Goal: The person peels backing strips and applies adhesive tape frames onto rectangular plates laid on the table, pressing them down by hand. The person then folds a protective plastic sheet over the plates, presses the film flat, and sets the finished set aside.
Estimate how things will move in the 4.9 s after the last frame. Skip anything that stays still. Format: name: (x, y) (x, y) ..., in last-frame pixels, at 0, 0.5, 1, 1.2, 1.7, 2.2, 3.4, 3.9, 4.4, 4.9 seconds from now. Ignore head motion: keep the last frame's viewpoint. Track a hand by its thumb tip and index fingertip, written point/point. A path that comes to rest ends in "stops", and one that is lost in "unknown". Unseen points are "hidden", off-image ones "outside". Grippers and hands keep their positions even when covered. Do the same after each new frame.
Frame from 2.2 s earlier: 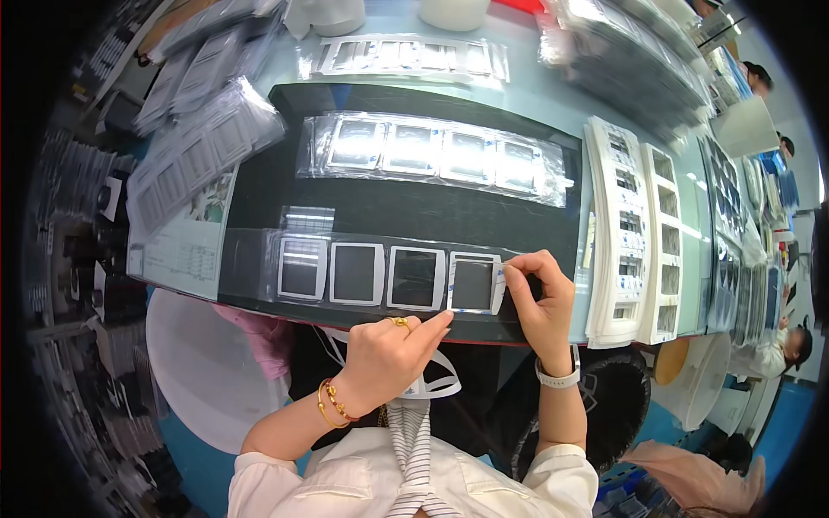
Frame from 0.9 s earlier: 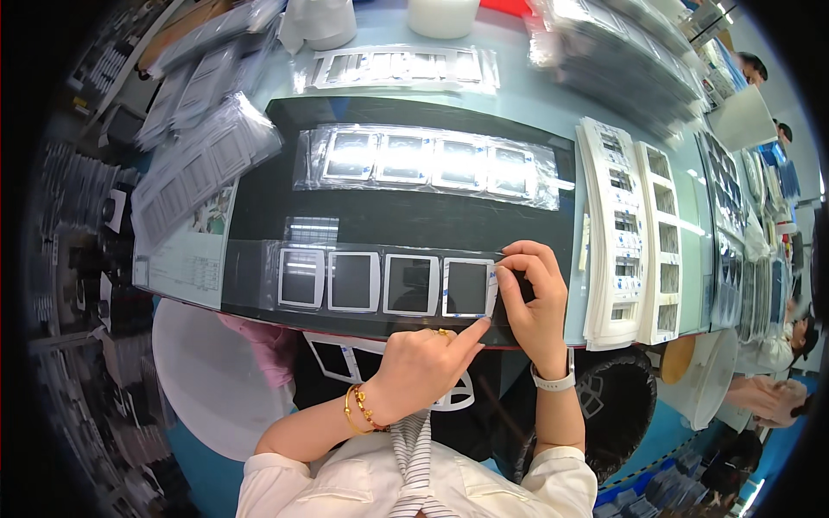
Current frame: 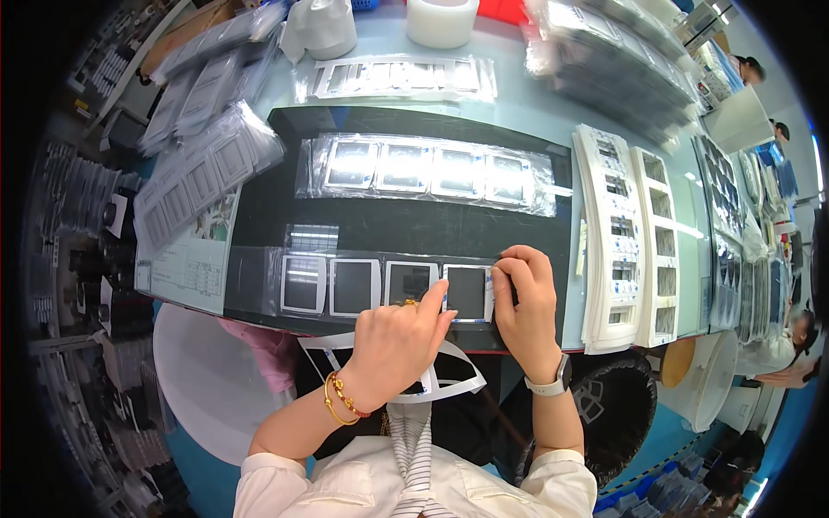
white backing strip with windows: (395, 372) (402, 367) (438, 408) (430, 414) (382, 412) (373, 402) (352, 378) (353, 377) (366, 374) (360, 375)
adhesive tape frame with blue print: hidden hidden hidden hidden (401, 409) (432, 319) (420, 290) stops
left hand: (449, 318)/(443, 287) (449, 308)/(445, 269) (452, 404)/(460, 361) (424, 406)/(428, 381) (406, 402)/(400, 392) (386, 359)/(379, 360) (395, 337)/(394, 327) (396, 338)/(398, 325) (429, 346)/(436, 327) (427, 347)/(430, 330)
right hand: (496, 272)/(498, 265) (499, 284)/(495, 268) (470, 364)/(453, 346) (451, 383)/(449, 386) (414, 398)/(407, 387) (473, 300)/(472, 296) (452, 268)/(454, 267) (451, 270)/(452, 266) (448, 272)/(449, 267) (450, 268)/(449, 260)

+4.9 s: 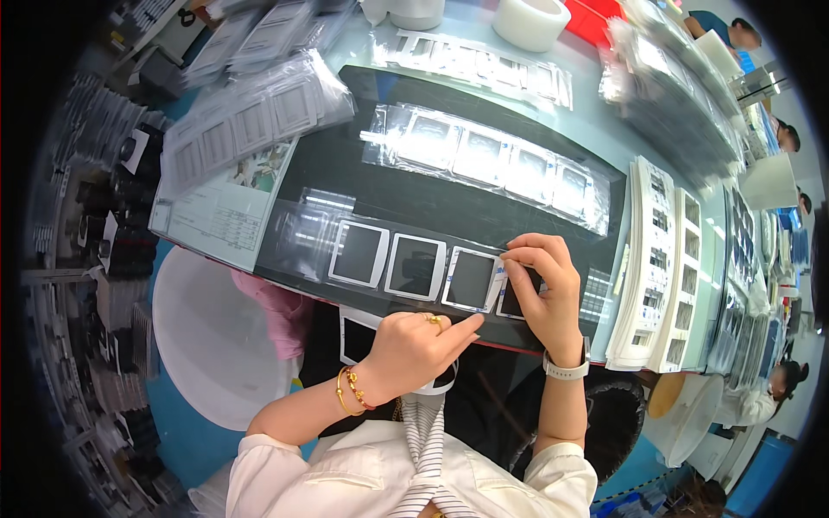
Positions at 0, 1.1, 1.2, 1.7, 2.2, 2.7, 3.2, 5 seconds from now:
white backing strip with windows: (395, 356) (388, 327) (390, 326) (400, 376) (426, 399) (396, 392) (363, 377) (386, 350)
adhesive tape frame with blue print: hidden hidden hidden hidden hidden (416, 388) (416, 346) (427, 267)
left hand: (468, 338)/(476, 322) (449, 275)/(455, 248) (451, 274)/(457, 248) (471, 367)/(483, 341) (424, 388)/(424, 369) (409, 379)/(404, 370) (391, 337)/(380, 339) (391, 303)/(389, 296)
right hand: (508, 265)/(510, 257) (514, 272)/(508, 255) (519, 280)/(511, 256) (583, 276)/(585, 256) (456, 374)/(455, 375) (425, 372)/(423, 361) (463, 332)/(459, 328) (464, 255)/(465, 248)

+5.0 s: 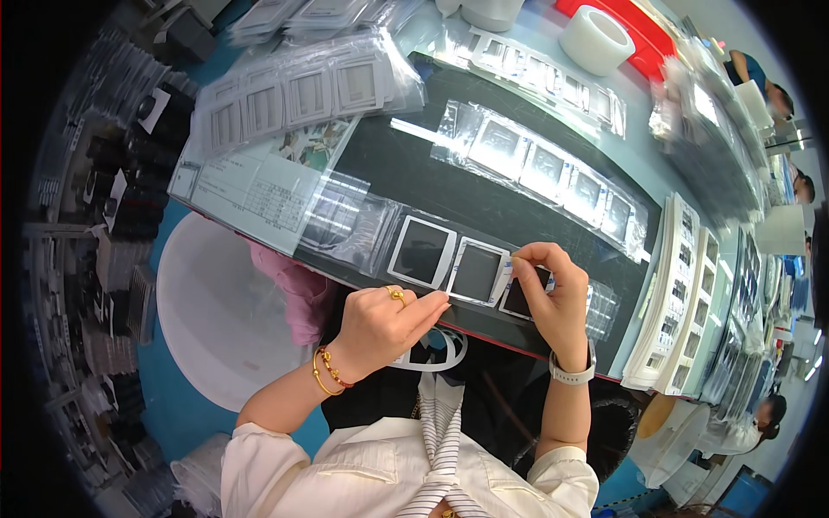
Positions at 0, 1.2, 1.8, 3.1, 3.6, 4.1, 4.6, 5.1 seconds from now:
white backing strip with windows: (427, 351) (436, 351) (430, 351) (426, 334) (411, 412) (456, 395) (426, 366) (408, 358)
left hand: (438, 304)/(438, 297) (438, 309)/(442, 298) (438, 306)/(443, 295) (463, 257)/(465, 241) (466, 368)/(480, 353) (441, 388)/(446, 362) (417, 364)/(419, 356) (402, 335)/(413, 338)
right hand: (515, 265)/(517, 259) (521, 261)/(522, 256) (515, 258)/(518, 253) (515, 294)/(507, 269) (608, 309)/(619, 287) (474, 370)/(473, 372) (468, 303)/(463, 285) (432, 363)/(428, 354)

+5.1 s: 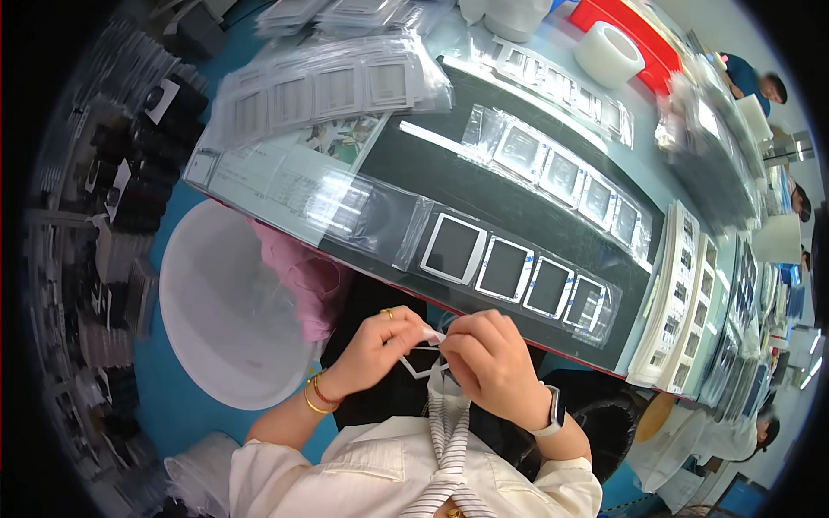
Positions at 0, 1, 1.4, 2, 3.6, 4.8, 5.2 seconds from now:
white backing strip with windows: (427, 352) (415, 331) (416, 330) (419, 325) (451, 342) (453, 340) (453, 375)
adhesive tape frame with blue print: (438, 350) (446, 245) (445, 245) (445, 244) (449, 244) (444, 252) (444, 252)
left hand: (420, 330)/(430, 333) (416, 290)/(424, 278) (416, 290)/(424, 278) (408, 287)/(421, 270) (437, 307)/(465, 288) (435, 305)/(467, 285) (455, 339)/(472, 322)
right hand: (452, 356)/(450, 347) (494, 241)/(497, 237) (495, 242)/(497, 237) (492, 243)/(496, 237) (490, 237)/(491, 231) (471, 247)/(445, 222) (471, 334)/(468, 296)

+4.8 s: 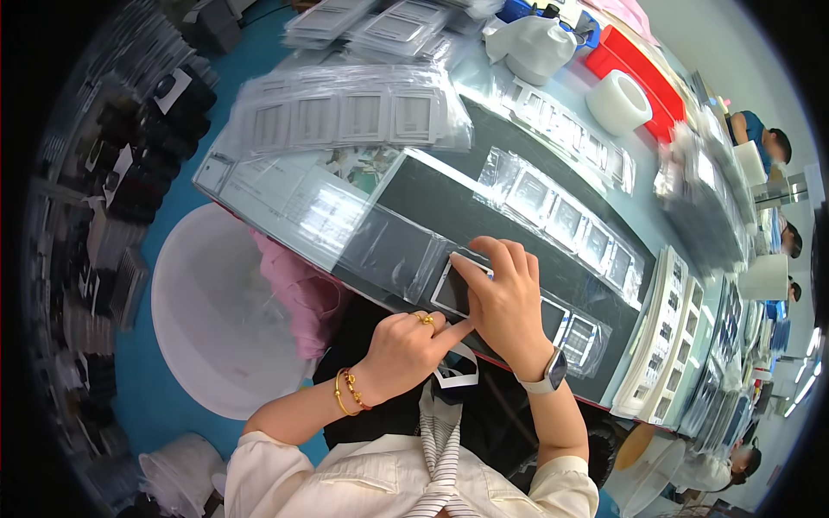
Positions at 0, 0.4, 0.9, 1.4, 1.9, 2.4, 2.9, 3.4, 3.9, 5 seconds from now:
white backing strip with windows: (455, 369) (456, 402) (583, 462) hidden hidden hidden hidden hidden hidden hidden
transparent protective film: (363, 237) (363, 237) (362, 238) (359, 230) (322, 208) (447, 252) (611, 327) (598, 312) (530, 304) (499, 302)
left hand: (439, 335)/(472, 319) (459, 369)/(478, 354) (438, 274)/(446, 257) (396, 235)/(405, 228) (235, 183)/(229, 180) (439, 256)/(444, 244) (419, 272)/(403, 251) (423, 263)/(409, 264) (383, 251)/(410, 234) (422, 302)/(418, 230)
right hand: (478, 282)/(458, 258) (476, 365)/(477, 331) (584, 456)/(593, 461) (559, 466)/(571, 452) (558, 450)/(555, 424) (513, 297)/(500, 254) (693, 334)/(704, 323) (690, 324)/(698, 318) (640, 337)/(640, 330) (537, 351)/(581, 313)

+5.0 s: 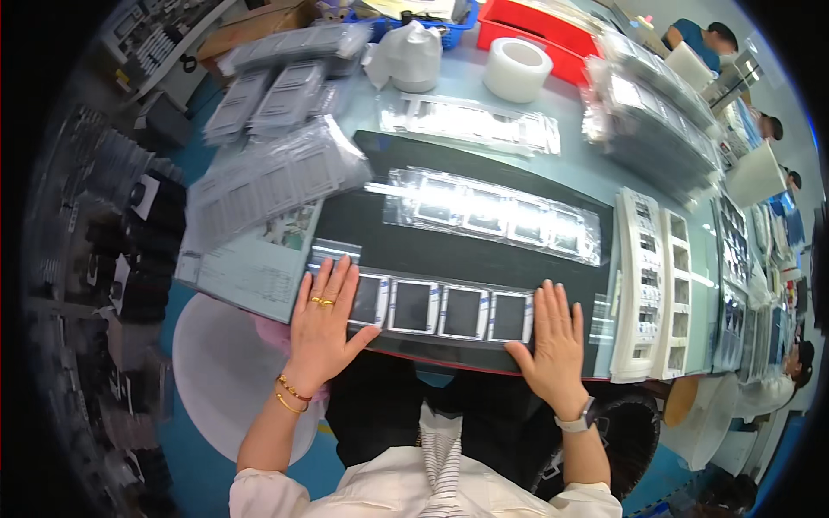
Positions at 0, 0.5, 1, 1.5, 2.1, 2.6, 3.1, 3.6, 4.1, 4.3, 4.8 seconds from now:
clear plastic sheet with four rectangular plates: (439, 310) (439, 310) (439, 310) (440, 314) (506, 218) stops
adhesive tape frame with blue print: (510, 317) (510, 317) (510, 317) (513, 320) (570, 236) (566, 230) (563, 225) (567, 234) stops
adhesive tape frame with blue print: (464, 313) (464, 313) (464, 313) (465, 315) (527, 224) (527, 221) (522, 216) (524, 222) stops
adhesive tape frame with blue print: (413, 307) (413, 307) (413, 307) (414, 311) (483, 214) stops
adhesive tape frame with blue print: (367, 299) (367, 299) (367, 299) (364, 308) (435, 205) stops
transparent protective film: (439, 310) (439, 310) (439, 310) (435, 310) (505, 218) stops
left hand: (376, 328)/(351, 267) (368, 321)/(348, 265) (330, 295)/(327, 259) (331, 300)/(320, 261) (406, 199)/(397, 167) (407, 200)/(412, 188) (418, 339)/(422, 321) (427, 383)/(432, 375) (425, 317)/(426, 312) (330, 199)/(316, 170) (320, 192)/(303, 158)
right hand: (506, 343)/(542, 292) (396, 336)/(409, 281) (498, 374)/(532, 318) (518, 334)/(551, 280) (593, 231)/(596, 237) (586, 233)/(590, 241) (581, 227)/(584, 235) (579, 232)/(581, 238) (614, 244)/(614, 240) (552, 307)/(552, 307) (500, 339)/(502, 339)

